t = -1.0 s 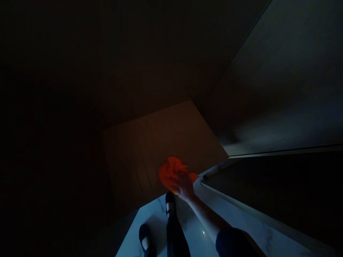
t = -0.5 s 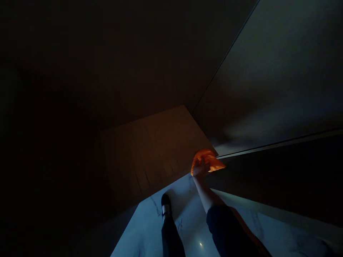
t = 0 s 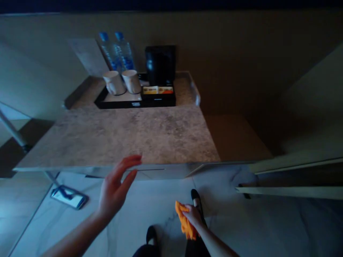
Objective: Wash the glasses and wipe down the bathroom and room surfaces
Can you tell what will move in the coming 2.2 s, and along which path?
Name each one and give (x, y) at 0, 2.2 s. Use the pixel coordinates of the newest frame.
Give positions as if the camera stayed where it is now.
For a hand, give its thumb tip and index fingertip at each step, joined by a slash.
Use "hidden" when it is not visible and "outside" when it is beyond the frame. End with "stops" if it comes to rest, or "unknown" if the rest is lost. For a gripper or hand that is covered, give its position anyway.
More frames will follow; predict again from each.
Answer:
orange cleaning cloth: (185, 221) (159, 217)
beige cabinet door: (111, 173) (106, 194)
beige cabinet door: (163, 173) (151, 206)
left hand: (139, 168)/(143, 162) (126, 203)/(133, 191)
right hand: (184, 208)/(182, 206) (169, 219)/(161, 203)

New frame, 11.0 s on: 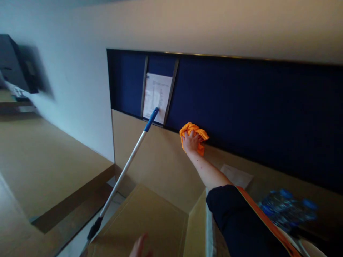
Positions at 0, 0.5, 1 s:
orange cleaning cloth: (194, 137) (145, 121) (118, 109)
flat mop with blue grip: (102, 216) (117, 164) (60, 137)
left hand: (146, 237)/(141, 227) (116, 175)/(114, 178) (100, 156)/(99, 151)
right hand: (183, 136)/(186, 134) (136, 123)/(138, 118) (112, 108)/(112, 108)

